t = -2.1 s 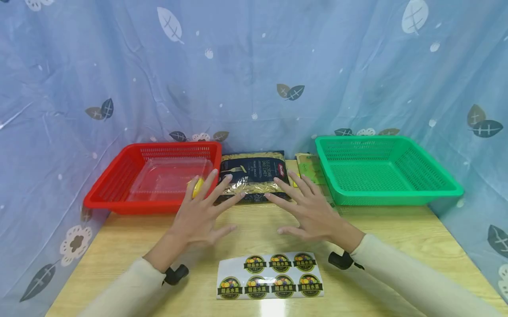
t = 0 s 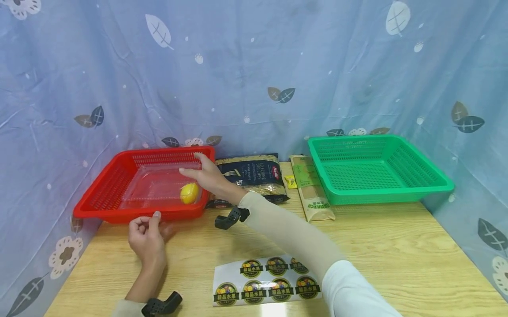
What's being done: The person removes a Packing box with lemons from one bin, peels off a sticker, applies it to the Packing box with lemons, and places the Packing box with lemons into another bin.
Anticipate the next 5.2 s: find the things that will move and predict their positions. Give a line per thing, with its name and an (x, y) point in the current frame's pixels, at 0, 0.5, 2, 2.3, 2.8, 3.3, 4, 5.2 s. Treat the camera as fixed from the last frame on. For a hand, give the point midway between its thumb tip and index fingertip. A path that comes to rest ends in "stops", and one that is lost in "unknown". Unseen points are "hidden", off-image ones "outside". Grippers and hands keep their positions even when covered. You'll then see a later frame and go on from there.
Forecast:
clear plastic box with a lemon: (164, 184) (162, 184) (154, 186) (151, 185) (147, 183) (151, 172) (176, 166) (231, 183)
right hand: (187, 160) (182, 161) (177, 176) (178, 172) (178, 165) (190, 153) (216, 144) (268, 160)

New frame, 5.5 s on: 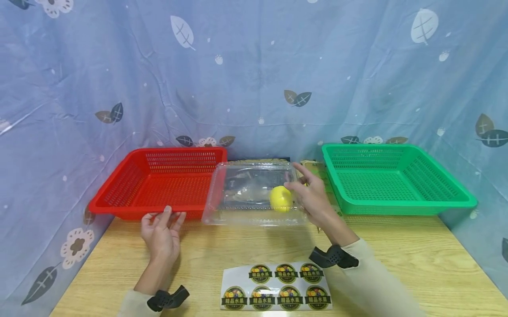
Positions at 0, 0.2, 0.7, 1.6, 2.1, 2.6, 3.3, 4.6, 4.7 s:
clear plastic box with a lemon: (256, 194) (259, 199) (266, 211) (268, 223) stops
left hand: (163, 208) (163, 209) (166, 210) (169, 210) (205, 227) (215, 237) (237, 293) (239, 297) (240, 297)
right hand: (291, 172) (296, 177) (301, 191) (299, 203) (309, 207) (314, 217) (276, 285) (263, 280) (264, 280)

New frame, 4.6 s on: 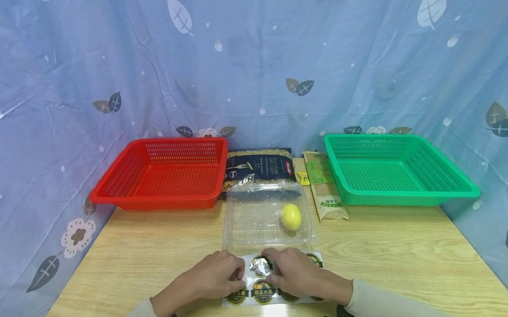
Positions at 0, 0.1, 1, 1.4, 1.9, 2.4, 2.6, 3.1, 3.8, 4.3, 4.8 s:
round black and yellow fruit sticker: (260, 266) (260, 265) (259, 268) (259, 263) (267, 249) (271, 225) (272, 218) (272, 209) stops
left hand: (241, 287) (241, 287) (241, 288) (241, 288) (245, 266) (257, 222) (260, 213) stops
right hand: (265, 270) (266, 270) (267, 274) (269, 270) (281, 257) (286, 231) (287, 226) (282, 214) (271, 204) stops

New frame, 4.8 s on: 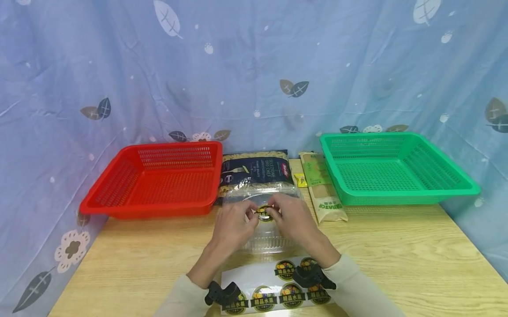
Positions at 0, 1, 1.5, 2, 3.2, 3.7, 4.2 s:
clear plastic box with a lemon: (265, 219) (265, 219) (265, 219) (265, 219) (267, 222) (272, 222) (279, 216)
round black and yellow fruit sticker: (265, 213) (263, 215) (263, 214) (264, 213) (266, 213) (269, 213) (275, 206)
left hand: (256, 215) (254, 213) (230, 210) (219, 218) (228, 221) (230, 224) (233, 218)
right hand: (270, 211) (268, 212) (261, 212) (308, 179) (443, 197) stops

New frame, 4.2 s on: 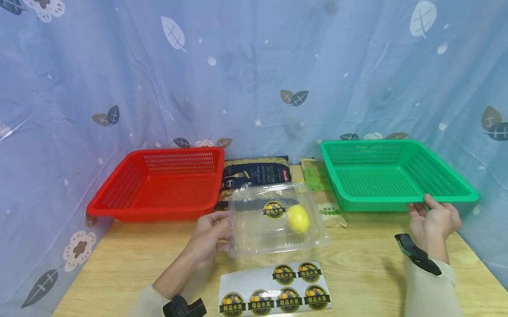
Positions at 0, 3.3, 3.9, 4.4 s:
clear plastic box with a lemon: (277, 219) (378, 173) stops
round black and yellow fruit sticker: (274, 210) (379, 167) (376, 172) (376, 172)
left hand: (232, 221) (353, 171) (338, 169) (316, 170)

